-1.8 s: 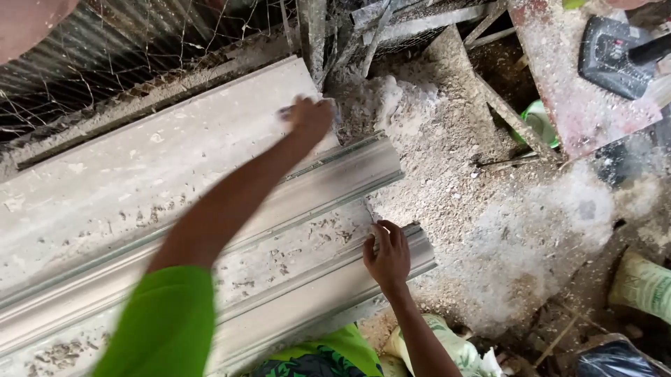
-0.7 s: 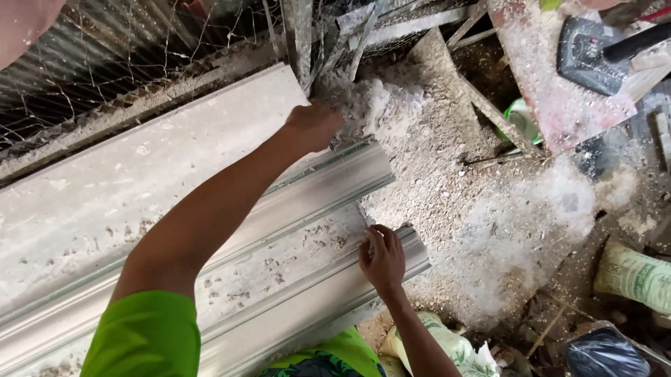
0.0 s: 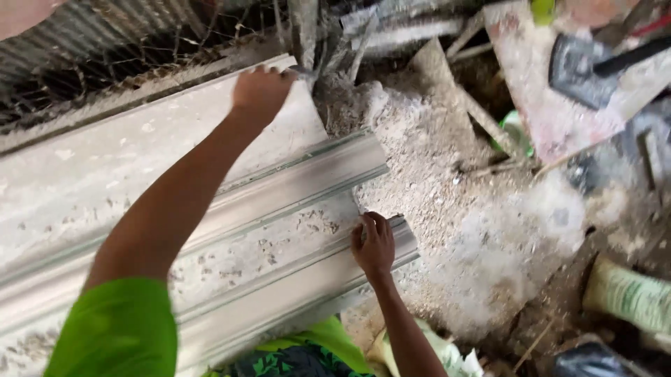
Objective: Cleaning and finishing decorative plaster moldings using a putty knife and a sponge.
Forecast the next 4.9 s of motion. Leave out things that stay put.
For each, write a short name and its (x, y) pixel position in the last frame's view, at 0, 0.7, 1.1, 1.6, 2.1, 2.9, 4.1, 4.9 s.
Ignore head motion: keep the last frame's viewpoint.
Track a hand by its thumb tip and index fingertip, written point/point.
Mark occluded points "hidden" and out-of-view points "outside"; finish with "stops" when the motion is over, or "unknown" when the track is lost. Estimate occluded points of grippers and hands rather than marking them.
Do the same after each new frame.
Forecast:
putty knife with purple handle: (287, 73) outside outside outside outside outside outside outside
left hand: (269, 97)/(286, 76) outside outside outside outside outside outside outside
right hand: (359, 227)/(361, 216) (242, 274)/(234, 265) outside outside outside outside outside outside

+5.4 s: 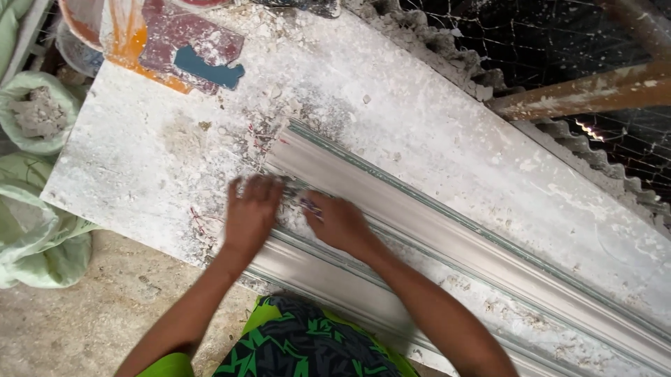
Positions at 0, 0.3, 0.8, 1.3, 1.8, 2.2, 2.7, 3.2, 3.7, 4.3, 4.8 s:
putty knife with purple handle: (300, 199) (293, 197) (305, 251) (262, 189) (247, 166) (280, 180) (317, 195) (333, 205) (425, 252) (529, 297) (429, 253)
left hand: (275, 197)/(282, 187) (270, 199)/(278, 188) (325, 274)/(325, 259) (243, 203)/(242, 187) (222, 160)/(238, 157) (262, 181)/(277, 178) (302, 191)/(311, 189) (316, 204)/(326, 200) (414, 252)/(421, 248) (527, 299)/(522, 292) (421, 261)/(428, 243)
right hand: (305, 212)/(304, 194) (301, 212)/(302, 197) (304, 306)/(312, 258) (393, 310)/(421, 304) (417, 305)/(436, 315) (419, 311)/(438, 321) (421, 306)/(437, 317) (421, 305)/(437, 317) (417, 306)/(437, 317) (407, 326)/(441, 323) (546, 366)/(562, 364)

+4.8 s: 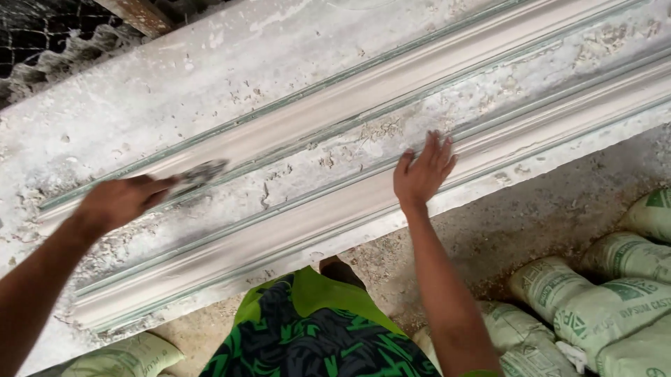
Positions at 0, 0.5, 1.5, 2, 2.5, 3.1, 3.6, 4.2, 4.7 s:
putty knife with purple handle: (183, 182) (393, 88) (558, 16) (424, 76) outside (581, 16) (557, 29) outside outside
left hand: (165, 197)/(180, 176) (389, 91)/(392, 89) (541, 16)/(554, 16) (410, 84)/(416, 78) outside (574, 21)/(577, 16) (552, 38)/(549, 33) outside outside
right hand: (413, 151)/(430, 133) (410, 152)/(428, 133) (426, 155)/(433, 134) outside outside outside outside outside outside

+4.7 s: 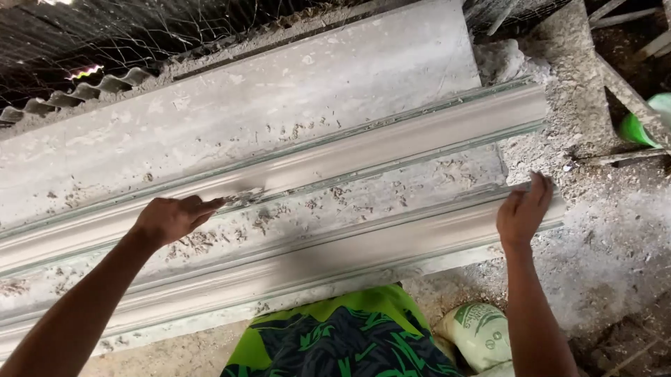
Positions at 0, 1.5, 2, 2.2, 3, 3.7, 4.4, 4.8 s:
putty knife with purple handle: (229, 201) (392, 156) (414, 149) (420, 146) (449, 142) (429, 143) (438, 146) (454, 140)
left hand: (206, 213)/(217, 205) (374, 164)/(382, 153) (397, 159)/(404, 151) (402, 156)/(405, 148) (428, 151)/(442, 140) (406, 155)/(418, 145) (410, 157)/(436, 148) (430, 146)/(446, 144)

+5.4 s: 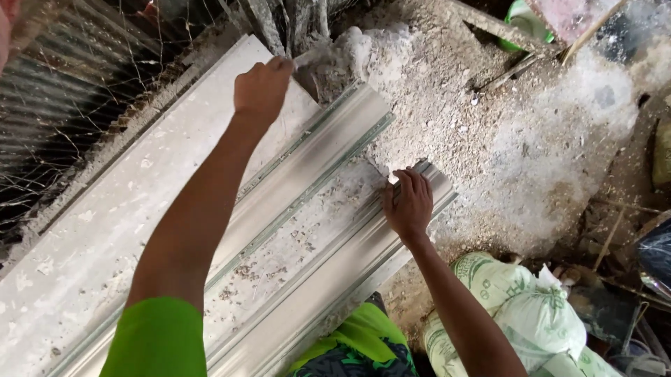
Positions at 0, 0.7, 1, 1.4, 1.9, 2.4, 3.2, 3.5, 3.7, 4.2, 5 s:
putty knife with purple handle: (291, 63) (271, 93) (178, 207) outside outside outside outside outside outside outside outside
left hand: (266, 85)/(286, 64) (264, 98)/(268, 94) (178, 229)/(159, 209) outside outside outside outside outside outside outside outside
right hand: (390, 185)/(394, 174) (392, 187)/(395, 174) (393, 183)/(393, 168) (301, 245)/(294, 238) outside outside outside outside outside outside outside

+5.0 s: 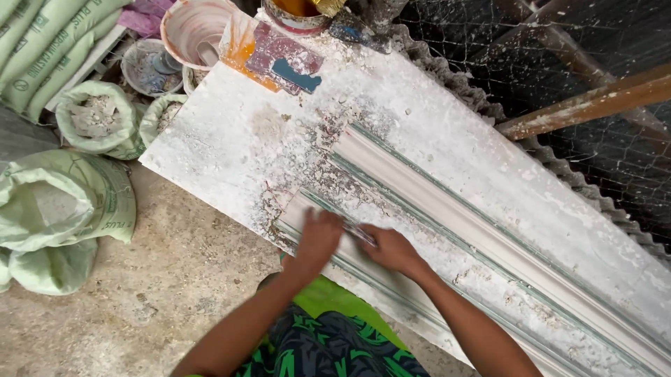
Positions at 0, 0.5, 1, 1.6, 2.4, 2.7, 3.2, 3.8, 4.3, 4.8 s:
putty knife with purple handle: (354, 229) (350, 217) (313, 194) (303, 182) (397, 242) (310, 184) (425, 275) (415, 278) (472, 304) (503, 312)
left hand: (332, 231)/(338, 227) (305, 233)/(303, 219) (288, 226)/(290, 214) (305, 186)/(294, 182) (390, 247)/(389, 246) (315, 184)/(299, 179) (439, 289)/(435, 287) (413, 279)/(425, 277) (470, 309)/(464, 307) (506, 319)/(486, 314)
right hand: (359, 242)/(355, 228) (353, 228)/(354, 222) (312, 200)/(319, 198) (410, 292)/(427, 280) (459, 326)/(491, 342) (459, 324)/(491, 340) (456, 327)/(490, 343) (458, 336)/(490, 348) outside (532, 371)/outside

